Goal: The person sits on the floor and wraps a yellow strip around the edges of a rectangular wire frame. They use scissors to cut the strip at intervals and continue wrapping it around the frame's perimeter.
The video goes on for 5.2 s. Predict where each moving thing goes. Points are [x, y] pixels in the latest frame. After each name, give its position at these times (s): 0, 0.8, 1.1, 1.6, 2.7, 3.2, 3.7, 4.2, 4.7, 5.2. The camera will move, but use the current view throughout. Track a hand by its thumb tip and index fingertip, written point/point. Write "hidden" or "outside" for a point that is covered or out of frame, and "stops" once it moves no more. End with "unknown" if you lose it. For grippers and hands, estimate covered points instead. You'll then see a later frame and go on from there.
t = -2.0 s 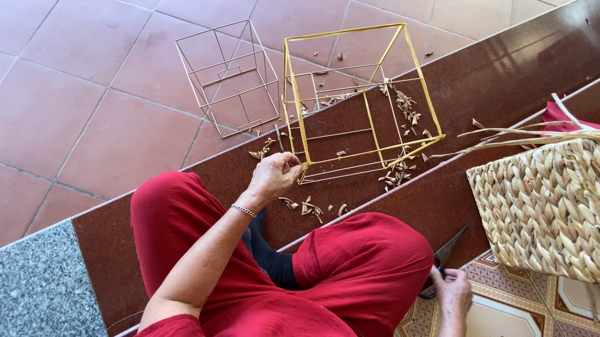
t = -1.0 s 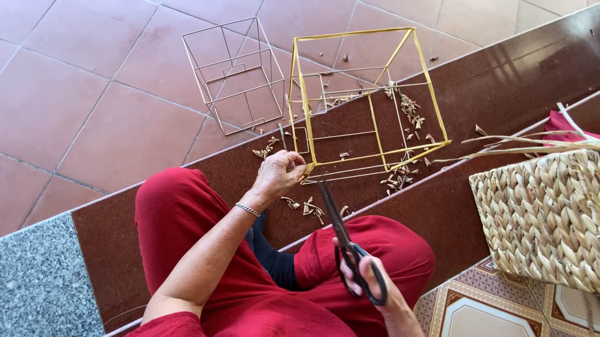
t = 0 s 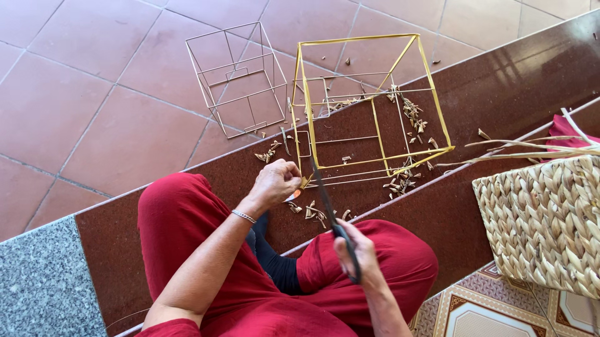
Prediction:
large yellow-wrapped wire frame: [367, 111] [367, 111] [367, 111] [355, 104] [356, 125] [365, 109] stops
roll of yellow tape: [290, 189] [306, 177] [297, 168] [290, 164] [304, 81] [299, 135] [340, 184] [361, 189] [379, 171] [366, 168]
black scissors: [336, 227] [440, 261] [444, 260] [453, 256] stops
left hand: [299, 180]/[297, 178] [310, 169]/[309, 171] [301, 158]/[299, 158] [291, 147]/[291, 148] [301, 47]/[299, 48] [305, 124]/[305, 125] [345, 183]/[349, 176] [360, 207]/[366, 179] [394, 177]/[392, 174] [380, 169]/[374, 169]
right hand: [341, 241]/[336, 221] [430, 261]/[440, 265] [425, 201]/[435, 194] [392, 176]/[411, 162] [421, 145]/[428, 140] [425, 125]/[435, 111] [361, 187]/[364, 178] [387, 187]/[386, 190] [424, 172]/[423, 176] [418, 173]/[431, 172]

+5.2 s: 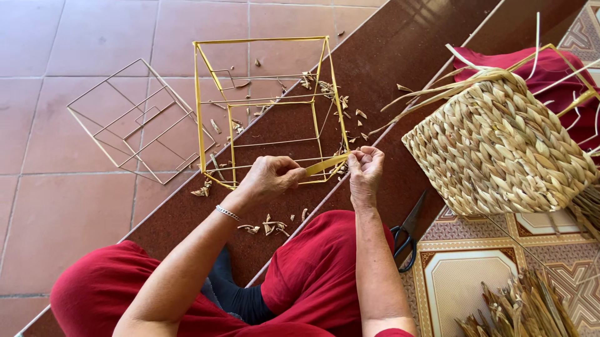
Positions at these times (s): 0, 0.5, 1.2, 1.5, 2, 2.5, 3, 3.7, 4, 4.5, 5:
large yellow-wrapped wire frame: [269, 115] [276, 117] [269, 120] [267, 120] [263, 115] [255, 120] [254, 118] [254, 114] [252, 116] [255, 118] [265, 119]
roll of yellow tape: [291, 175] [233, 186] [186, 180] [180, 180] [170, 179] [205, 200] [212, 202] [211, 201] [211, 202] [213, 204] [238, 212]
left hand: [302, 171]/[300, 172] [230, 170]/[232, 179] [215, 175]/[194, 176] [212, 173]/[206, 163] [216, 172]/[206, 173] [244, 194]/[243, 191] [257, 193]/[250, 192] [254, 190]/[250, 190] [253, 190]/[246, 191] [256, 190]/[246, 192] [243, 193]/[241, 182]
right hand: [351, 155]/[363, 149] [356, 158]/[367, 155] [356, 159]/[359, 159] [353, 159]/[347, 158] [335, 154]/[342, 152] [330, 127]/[337, 129] [305, 148]/[313, 145] [334, 124]/[332, 125] [295, 151]/[291, 153] [278, 163]/[277, 168] [405, 208]/[409, 209]

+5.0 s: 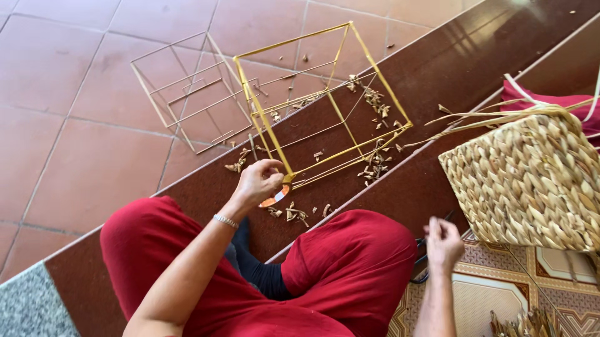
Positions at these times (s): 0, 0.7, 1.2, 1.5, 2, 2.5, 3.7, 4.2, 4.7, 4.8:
large yellow-wrapped wire frame: [322, 108] [311, 116] [311, 116] [311, 116] [311, 116] [311, 116] [311, 116] [306, 131] [301, 117] [303, 118]
roll of yellow tape: [272, 192] [269, 187] [266, 190] [265, 191] [266, 194] [263, 204] [270, 199] [219, 169] [224, 179] [225, 180]
black scissors: [425, 251] [424, 246] [421, 260] [291, 279] [270, 241] [287, 237] [423, 266] hidden hidden hidden
left hand: [281, 175]/[280, 164] [281, 180]/[276, 179] [277, 183]/[275, 182] [276, 184]/[274, 183] [274, 186]/[273, 185] [271, 192]/[270, 193] [272, 173]/[271, 176] [239, 150]/[236, 150] [223, 118]/[221, 116] [216, 107]/[212, 109]
right hand: [428, 223]/[431, 225] [410, 255]/[431, 249] [444, 268]/[437, 239] [355, 271]/[329, 241] [319, 234]/[308, 238] [307, 241]/[304, 226] [422, 254]/[433, 249] [366, 143]/[372, 119] [317, 114]/[323, 122] [329, 103]/[330, 113]

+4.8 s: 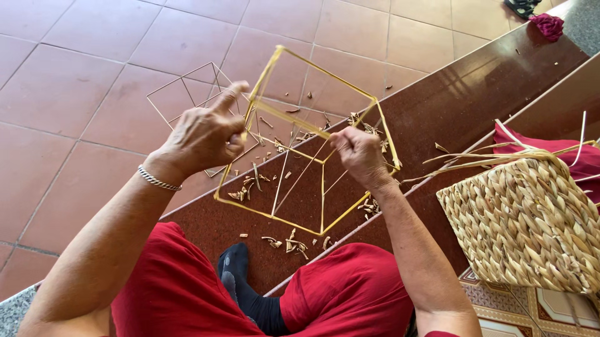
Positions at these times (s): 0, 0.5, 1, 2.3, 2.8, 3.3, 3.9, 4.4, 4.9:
large yellow-wrapped wire frame: [309, 145] [308, 146] [332, 143] [323, 157] [323, 157] [323, 157] [320, 150] [323, 148] [320, 152]
roll of yellow tape: [233, 201] [235, 208] [251, 228] [309, 191] [319, 196] [332, 182] [327, 151] [319, 144] [291, 143]
left hand: [231, 133]/[228, 134] [242, 188]/[247, 188] [260, 203]/[260, 206] [316, 179]/[319, 175] [329, 187]/[331, 181] [318, 194]/[322, 184] [341, 146]/[332, 149] [338, 141]/[325, 147] [303, 124]/[298, 134]
right hand: [335, 133]/[336, 142] [383, 134]/[378, 148] [408, 144]/[403, 146] [336, 179]/[336, 173] [338, 186]/[343, 183] [361, 171]/[364, 175] [382, 141]/[383, 143] [383, 141]/[390, 139] [385, 144]/[398, 140]

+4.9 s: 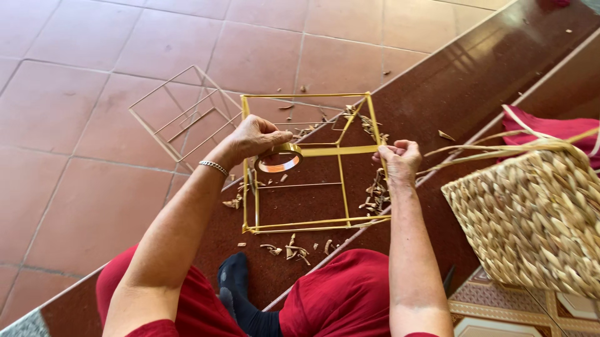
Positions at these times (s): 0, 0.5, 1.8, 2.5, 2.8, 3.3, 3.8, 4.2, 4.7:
large yellow-wrapped wire frame: [312, 163] [309, 161] [305, 168] [305, 164] [297, 166] [298, 170] [254, 158] [280, 164] [298, 165]
roll of yellow tape: [278, 158] [224, 166] [210, 178] [246, 164] [239, 183] [241, 195] [265, 146] [326, 153] [298, 167]
left hand: [290, 137]/[285, 147] [257, 159]/[227, 154] [254, 168]/[246, 166] [257, 177]/[249, 151] [244, 180]/[243, 170] [255, 183]/[251, 182] [248, 161]/[258, 157] [317, 142]/[324, 149] [309, 153]/[302, 162]
right hand: [383, 145]/[397, 140] [381, 145]/[390, 145] [362, 142]/[362, 145] [261, 173]/[257, 169] [254, 173]/[256, 169] [252, 175]/[258, 174] [312, 128]/[315, 133] [355, 147]/[355, 151] [362, 157]/[364, 158]

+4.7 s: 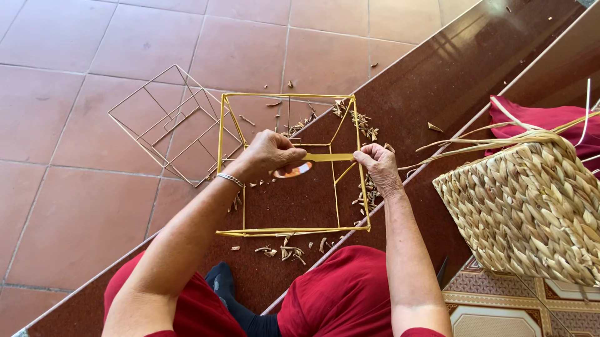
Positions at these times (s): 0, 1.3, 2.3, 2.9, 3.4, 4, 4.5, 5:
large yellow-wrapped wire frame: [292, 164] [292, 162] [293, 162] [291, 165] [295, 167] [292, 174] [287, 173] [277, 159]
roll of yellow tape: [292, 166] [192, 167] [193, 174] [210, 171] [222, 168] [215, 202] [208, 188] [307, 142]
left hand: [302, 152]/[296, 161] [230, 156]/[227, 152] [233, 162]/[230, 159] [233, 172]/[229, 140] [228, 144]/[231, 151] [225, 138]/[227, 152] [195, 198]/[201, 192] [284, 130]/[298, 134]
right hand: [356, 153]/[358, 154] [355, 152]/[358, 145] [302, 151]/[303, 158] [235, 169]/[228, 166] [222, 170]/[227, 166] [221, 189]/[230, 187] [233, 172]/[242, 176] [340, 128]/[336, 132]

